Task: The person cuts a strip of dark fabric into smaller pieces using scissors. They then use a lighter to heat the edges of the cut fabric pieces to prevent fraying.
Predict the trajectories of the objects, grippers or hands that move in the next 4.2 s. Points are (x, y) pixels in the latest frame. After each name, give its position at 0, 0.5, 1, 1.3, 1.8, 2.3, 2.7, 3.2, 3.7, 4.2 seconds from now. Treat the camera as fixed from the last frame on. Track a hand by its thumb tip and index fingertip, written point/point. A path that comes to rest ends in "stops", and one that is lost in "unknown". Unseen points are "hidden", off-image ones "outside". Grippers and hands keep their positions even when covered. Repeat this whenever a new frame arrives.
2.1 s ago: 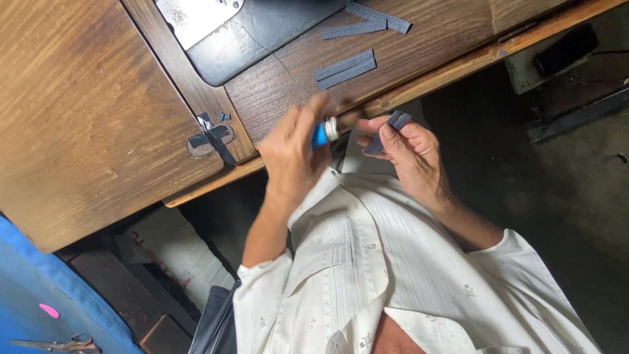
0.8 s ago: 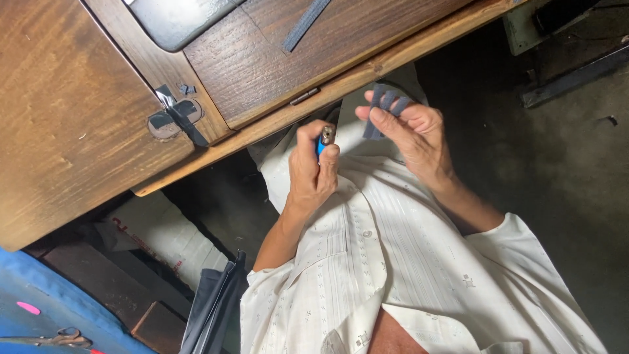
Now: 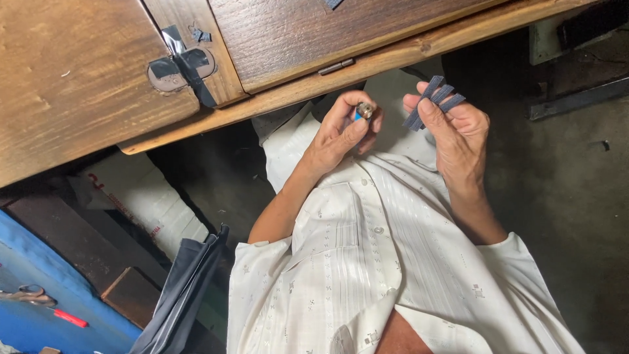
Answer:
blue lighter: (362, 112) (354, 122) (345, 118) (359, 107) (380, 90) (375, 96) (375, 96) (381, 95) stops
bunch of dark fabric strips: (431, 101) (421, 100) (403, 109) (403, 112) (416, 95) (413, 100) (411, 101) (408, 107) (402, 110) (403, 109)
left hand: (366, 124)/(375, 103) (375, 129)/(366, 127) (369, 119)/(358, 126) (375, 94)/(379, 113) (389, 70)/(386, 78) (378, 100)/(387, 83) (384, 99)/(386, 86) (387, 75)/(396, 93) (386, 84)/(393, 95) (387, 86)/(386, 104)
right hand: (423, 101)/(421, 86) (411, 101)/(410, 87) (390, 111)/(389, 96) (393, 123)/(395, 92) (401, 105)/(404, 71) (403, 112)/(399, 77) (397, 109)/(401, 61) (397, 117)/(399, 66) (393, 124)/(391, 69) (398, 122)/(391, 80)

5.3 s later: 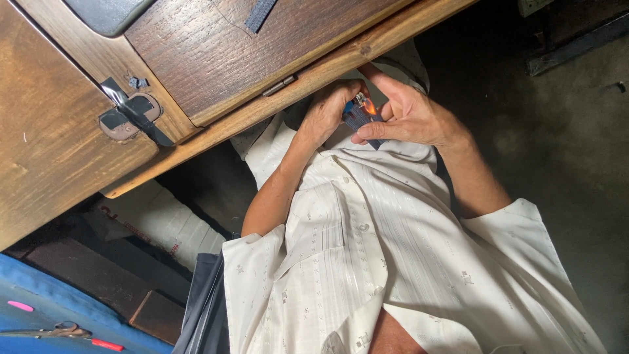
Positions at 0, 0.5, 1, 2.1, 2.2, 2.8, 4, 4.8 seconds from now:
blue lighter: (355, 102) (356, 102) hidden (365, 74) (364, 73) (365, 74) (370, 82) (371, 81)
bunch of dark fabric strips: (366, 121) (367, 121) (425, 68) (410, 69) stops
left hand: (355, 98)/(362, 104) (356, 92)/(363, 103) (318, 81)/(330, 70) (374, 76)/(358, 51) (375, 73)/(354, 49) (354, 76)/(359, 58) (365, 80)/(366, 96) (360, 73)/(356, 81)
right hand: (359, 137)/(351, 64) (359, 139)/(351, 64) (422, 65)/(424, 53) (405, 61)/(407, 34) (405, 61)/(408, 33) (404, 63)/(406, 35) (409, 56)/(400, 44) (411, 56)/(402, 47)

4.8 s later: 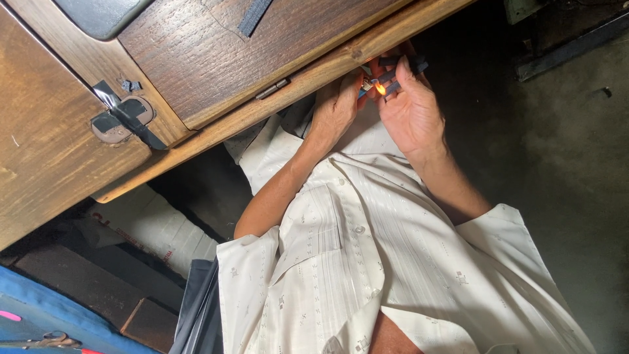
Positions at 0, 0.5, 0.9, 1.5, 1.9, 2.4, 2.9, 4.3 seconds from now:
blue lighter: (365, 88) (371, 92) (371, 93) (371, 93) (371, 94) (292, 111) outside outside
bunch of dark fabric strips: (399, 74) (398, 74) (397, 73) (396, 73) (394, 74) (513, 40) outside outside
bunch of dark fabric strips: (255, 16) (255, 16) (255, 16) (255, 16) (255, 16) (255, 16) (255, 16) (391, 87)
left hand: (354, 80)/(350, 87) (363, 88)/(365, 107) (362, 87)/(360, 107) (364, 83)/(357, 108) (361, 85)/(354, 103) (303, 104)/(293, 90) outside outside
right hand: (403, 63)/(394, 54) (405, 60)/(396, 55) (405, 59)/(398, 50) (402, 59)/(394, 50) (403, 60)/(397, 52) (475, 18)/outside outside (380, 86)/(359, 71)

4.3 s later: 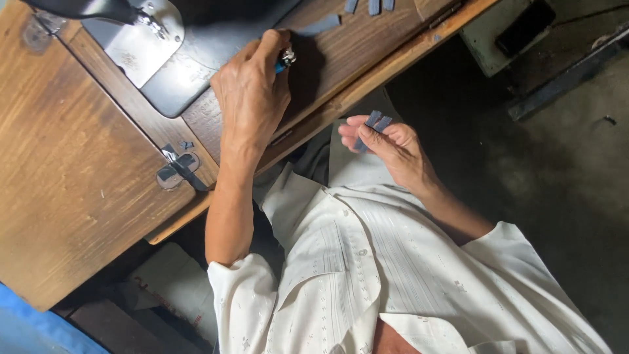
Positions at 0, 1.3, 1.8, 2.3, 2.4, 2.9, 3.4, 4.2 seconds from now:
blue lighter: (284, 61) (329, 167) (333, 166) (335, 147) (331, 148) (352, 149) stops
bunch of dark fabric strips: (371, 130) (371, 143) (373, 140) (381, 148) (381, 151) (379, 152) stops
left hand: (276, 77)/(281, 47) (353, 158)/(352, 161) (350, 158)/(346, 151) (348, 149)/(353, 145) (351, 144)/(355, 150) (344, 141)/(350, 152) stops
right hand: (362, 129)/(347, 123) (361, 140)/(354, 130) (363, 134)/(357, 126) (370, 155)/(367, 124) (371, 158)/(367, 123) (366, 157)/(360, 119) stops

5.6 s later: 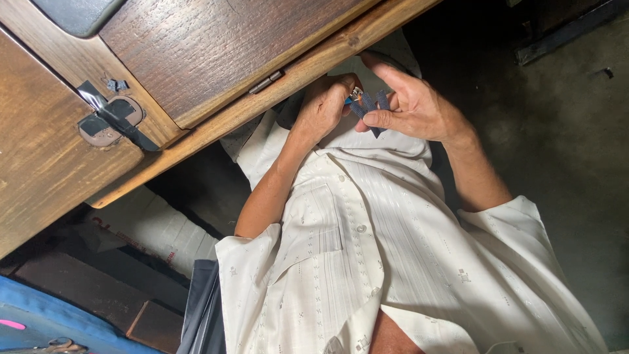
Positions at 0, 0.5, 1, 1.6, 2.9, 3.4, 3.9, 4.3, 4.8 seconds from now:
blue lighter: (352, 96) (352, 97) (356, 102) (358, 103) (359, 95) (357, 86) (355, 76) stops
bunch of dark fabric strips: (371, 110) (370, 114) (368, 124) (367, 123) (368, 121) (416, 66) (399, 72) (397, 73) (393, 75)
left hand: (346, 83)/(343, 102) (346, 86)/(344, 100) (349, 94)/(345, 108) (352, 91)/(346, 107) (351, 88)/(350, 90) (354, 78)/(337, 84) (363, 75)/(353, 61) (360, 72)/(343, 62) (358, 72)/(352, 58)
right hand: (365, 121)/(360, 57) (363, 124)/(353, 59) (361, 136)/(354, 61) (362, 135)/(353, 58) (364, 131)/(354, 61) (416, 56)/(422, 50) (397, 64)/(398, 54) (393, 65)/(393, 44) (391, 67)/(388, 59)

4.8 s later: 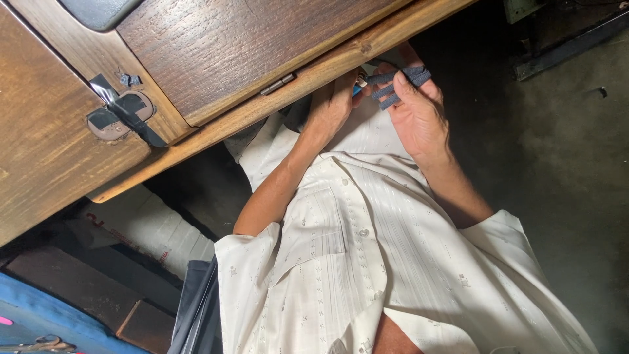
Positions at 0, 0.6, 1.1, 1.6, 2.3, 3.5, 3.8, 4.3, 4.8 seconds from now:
blue lighter: (359, 86) (360, 84) (430, 56) (487, 49) (480, 52) (491, 59) (490, 61) (490, 60) (487, 65)
bunch of dark fabric strips: (399, 86) (401, 84) (465, 67) (496, 64) (504, 55) (500, 60) (500, 60) (498, 59) (506, 49)
left hand: (364, 81)/(359, 67) (364, 78)/(359, 70) (425, 57)/(419, 68) (487, 38)/(479, 53) (482, 37)/(476, 60) (493, 40)/(476, 69) (492, 42)/(477, 70) (491, 43)/(475, 71) (487, 45)/(477, 74)
right hand: (397, 78)/(394, 70) (401, 77)/(400, 69) (479, 58)/(484, 28) (514, 56)/(518, 26) (523, 48)/(523, 19) (515, 54)/(522, 23) (517, 52)/(518, 23) (515, 51)/(516, 24) (526, 44)/(523, 17)

